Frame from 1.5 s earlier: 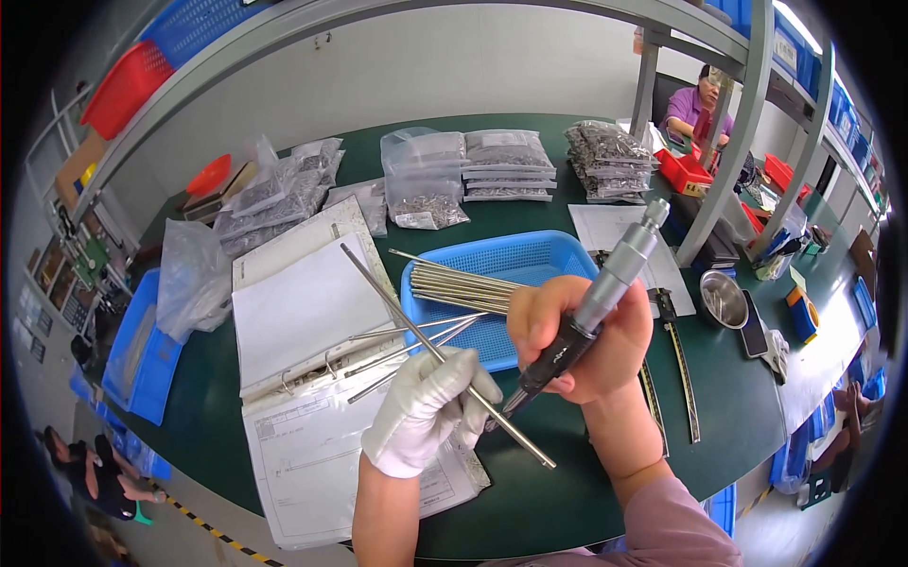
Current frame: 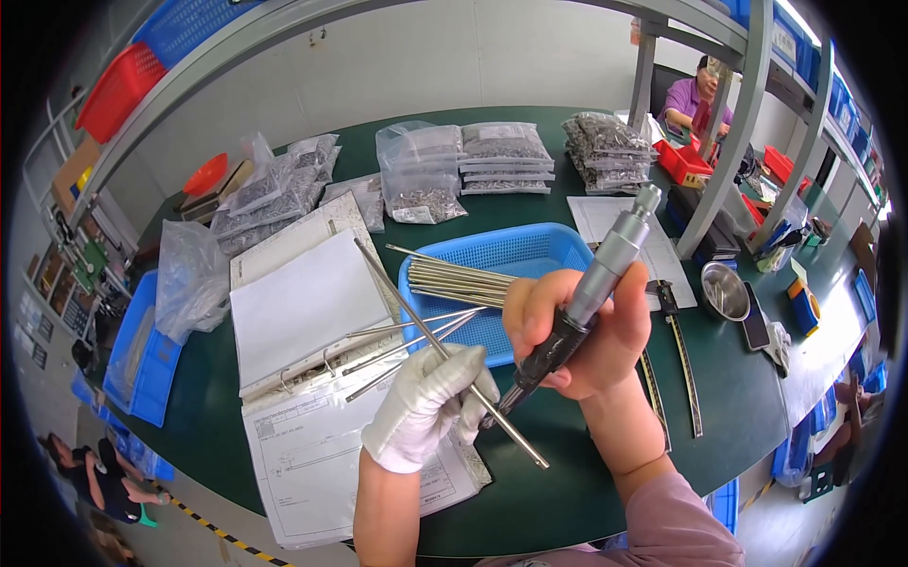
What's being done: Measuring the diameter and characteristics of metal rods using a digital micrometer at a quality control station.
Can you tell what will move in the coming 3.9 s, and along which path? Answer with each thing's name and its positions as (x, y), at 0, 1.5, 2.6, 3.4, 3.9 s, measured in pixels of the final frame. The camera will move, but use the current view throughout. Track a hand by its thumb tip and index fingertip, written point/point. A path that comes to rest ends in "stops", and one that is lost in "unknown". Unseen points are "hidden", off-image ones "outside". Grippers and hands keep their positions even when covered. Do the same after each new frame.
black and silver digital micrometer: (570, 323) (550, 316) (707, 256) (686, 263) (578, 302)
thin steel rod: (445, 356) (407, 359) (459, 342) (461, 328) (461, 328)
thin steel rod: hidden hidden hidden (421, 224) (418, 347)
left hand: (468, 347)/(488, 393) (405, 326)/(433, 365) (468, 300)/(452, 295) (442, 216)/(431, 223) (391, 315)/(418, 336)
right hand: (653, 262)/(535, 336) (607, 233)/(507, 320) (743, 234)/(707, 225) (729, 226)/(680, 235) (643, 232)/(551, 304)

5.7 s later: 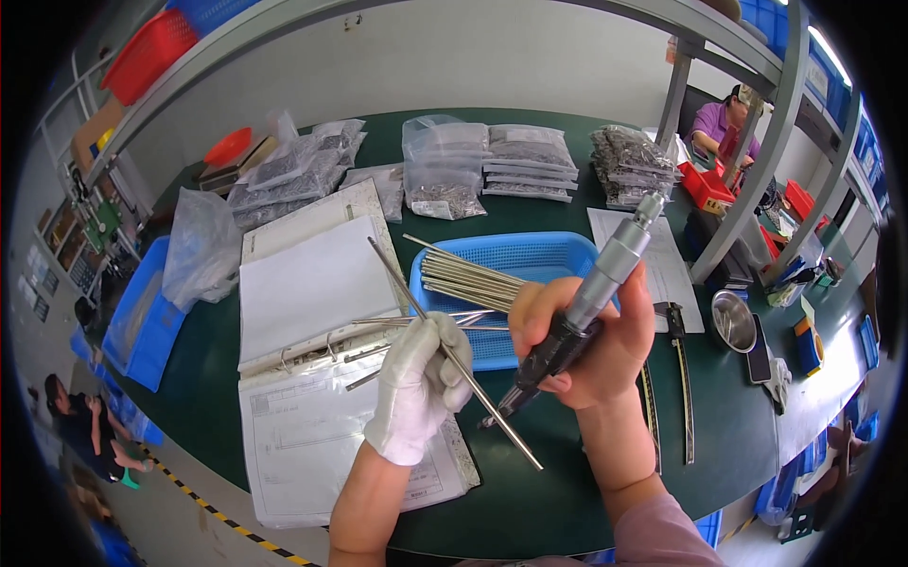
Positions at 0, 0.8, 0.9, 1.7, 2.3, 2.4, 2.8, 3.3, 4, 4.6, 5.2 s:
black and silver digital micrometer: (575, 326) (529, 331) (527, 328) (578, 323) (589, 333) (591, 331) (582, 328) (582, 333) (561, 336) (677, 278) (723, 295)
thin steel rod: (451, 354) (417, 356) (410, 355) (431, 350) (431, 348) (432, 348) (427, 352) (430, 353) (408, 354) (351, 329) (410, 317)
left hand: (426, 318)/(448, 342) (416, 326)/(433, 334) (406, 324)/(424, 325) (446, 335)/(433, 333) (452, 339)/(440, 331) (452, 338)/(440, 331) (449, 334)/(437, 333) (455, 339)/(441, 336) (436, 332)/(429, 323) (364, 306)/(366, 327) (452, 339)/(435, 323)
right hand: (648, 260)/(538, 330) (583, 249)/(486, 332) (582, 247)/(486, 329) (641, 252)/(551, 321) (639, 253)/(561, 338) (637, 254)/(561, 338) (627, 251)/(555, 333) (656, 255)/(548, 348) (628, 255)/(516, 346) (727, 229)/(666, 262) (785, 261)/(717, 267)

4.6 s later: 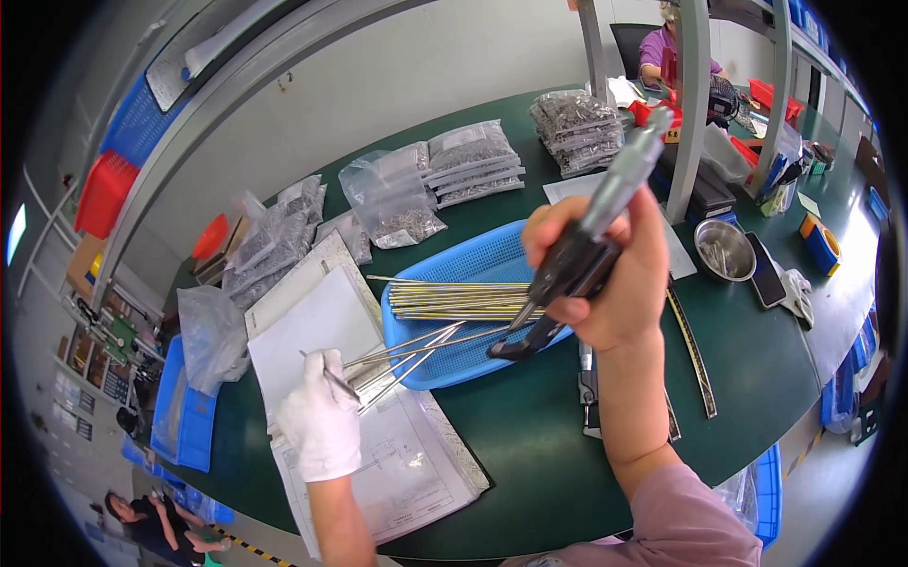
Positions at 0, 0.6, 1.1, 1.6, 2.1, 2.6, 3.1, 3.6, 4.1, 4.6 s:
black and silver digital micrometer: (579, 252) (640, 252) (632, 244) (572, 280) (494, 323) (449, 357) (454, 350) (440, 356) stops
thin steel rod: (332, 377) (399, 347) (392, 347) (384, 348) (372, 349) stops
thin steel rod: hidden hidden (430, 284) (446, 281) (333, 373) (353, 369) (370, 371) stops
left hand: (327, 357)/(339, 373) (436, 358)/(416, 348) (460, 295)/(458, 288) (460, 283)/(456, 286) (312, 354)/(337, 368) (335, 356)/(362, 372) (346, 353)/(372, 368) stops
right hand: (633, 172)/(551, 242) (720, 180)/(620, 224) (670, 184)/(625, 197) unknown

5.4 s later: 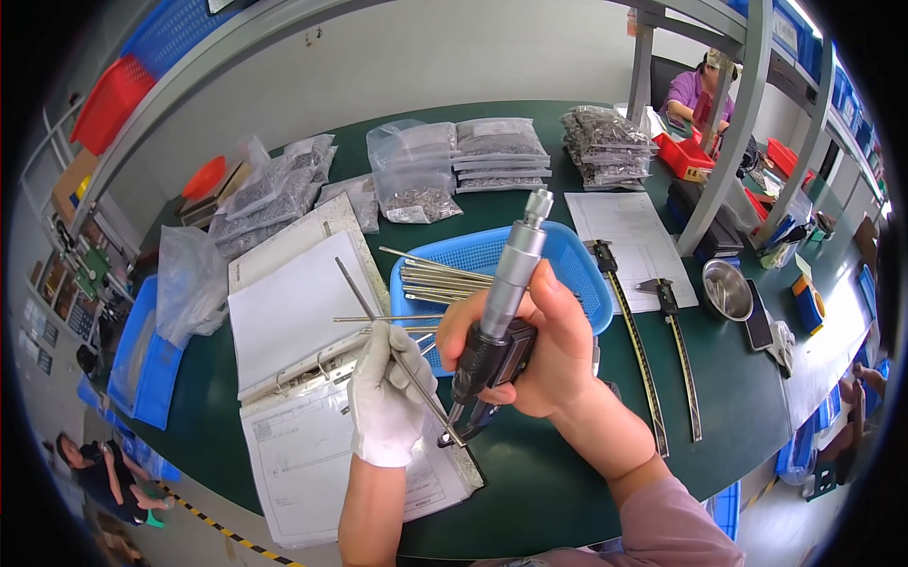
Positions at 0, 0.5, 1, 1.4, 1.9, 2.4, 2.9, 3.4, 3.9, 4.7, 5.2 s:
black and silver digital micrometer: (491, 344) (487, 339) (504, 316) (487, 370) (475, 370) (474, 371) (481, 371) (467, 361) (424, 353) (684, 395) (667, 409)
thin steel rod: (396, 354) (394, 355) (312, 363) (384, 379) (400, 383) (406, 383) (407, 385) (400, 388) (351, 393) outside outside
left hand: (374, 326)/(399, 345) (371, 325)/(399, 345) (311, 320)/(348, 324) (386, 319)/(388, 343) (402, 323)/(401, 346) (408, 325)/(406, 345) (411, 327)/(412, 348) (406, 326)/(412, 340) (357, 322)/(365, 331) (228, 548)/(210, 531) outside
right hand: (557, 255)/(454, 351) (540, 253)/(453, 354) (627, 211)/(547, 270) (553, 267)/(469, 364) (528, 278)/(449, 371) (529, 277)/(451, 373) (543, 298)/(443, 378) (529, 295)/(431, 370) (510, 268)/(421, 355) (713, 315)/(711, 333) (708, 321)/(719, 327)

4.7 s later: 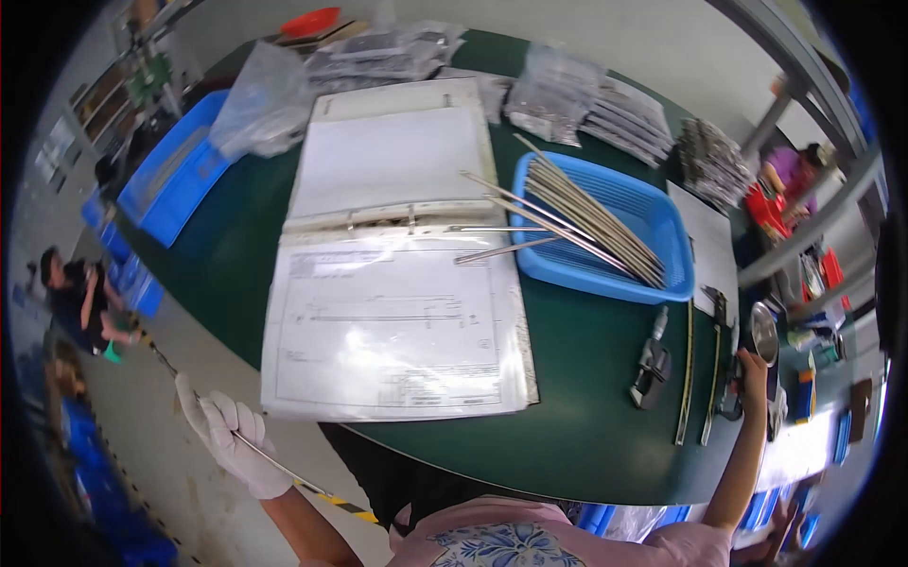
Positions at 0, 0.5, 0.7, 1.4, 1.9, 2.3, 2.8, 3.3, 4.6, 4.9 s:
thin steel rod: (241, 438) (226, 495) (218, 494) (244, 523) (248, 500) (255, 503) (257, 501) (261, 502) (270, 496) (265, 495)
left hand: (205, 402)/(188, 373) (197, 470)/(181, 460) (193, 467)/(187, 446) (215, 489)/(223, 497) (221, 468)/(228, 479) (230, 471)/(235, 477) (235, 469)/(240, 483) (236, 468)/(243, 486) (246, 467)/(248, 467) (237, 468)/(242, 470)
right hand: (745, 348)/(737, 362) (740, 350)/(743, 363) (726, 335)/(728, 332) outside outside outside outside outside outside outside

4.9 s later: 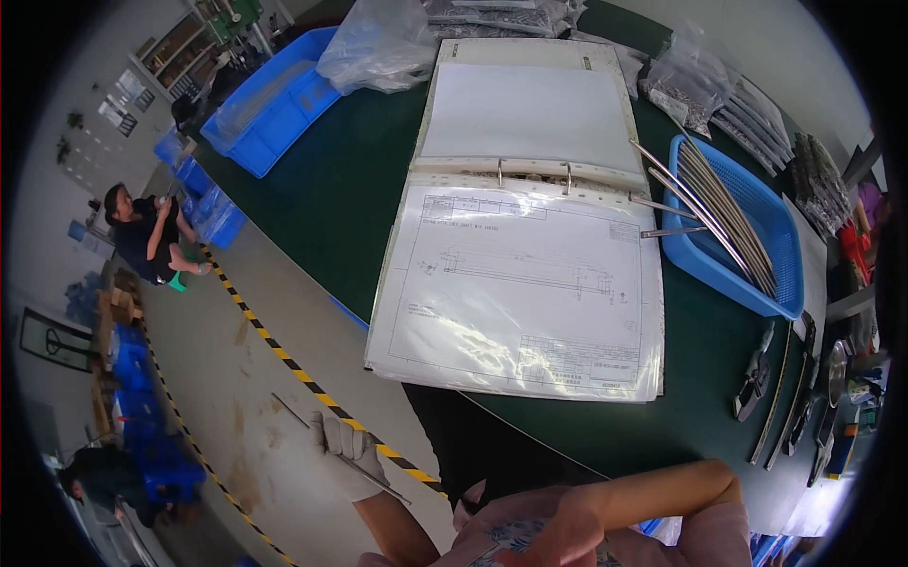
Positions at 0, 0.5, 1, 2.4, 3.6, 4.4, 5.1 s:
grey digital micrometer: (755, 374) (755, 374) (755, 374) (756, 370) (750, 388) (712, 417) (701, 422)
thin steel rod: (340, 455) (350, 442) (420, 428) (575, 406) (555, 394) (577, 400) (588, 397)
left hand: (313, 422)/(319, 426) (332, 410)/(369, 442) (435, 419)/(476, 422) (616, 411)/(629, 414) (628, 416)/(637, 421) (614, 413)/(620, 423) (622, 413)/(622, 425)
right hand: outside (508, 476)/(519, 464) (568, 453)/(574, 447) (755, 399)/(761, 392) (756, 381)/(760, 389) (757, 382)/(714, 405) (743, 381)/(698, 418)

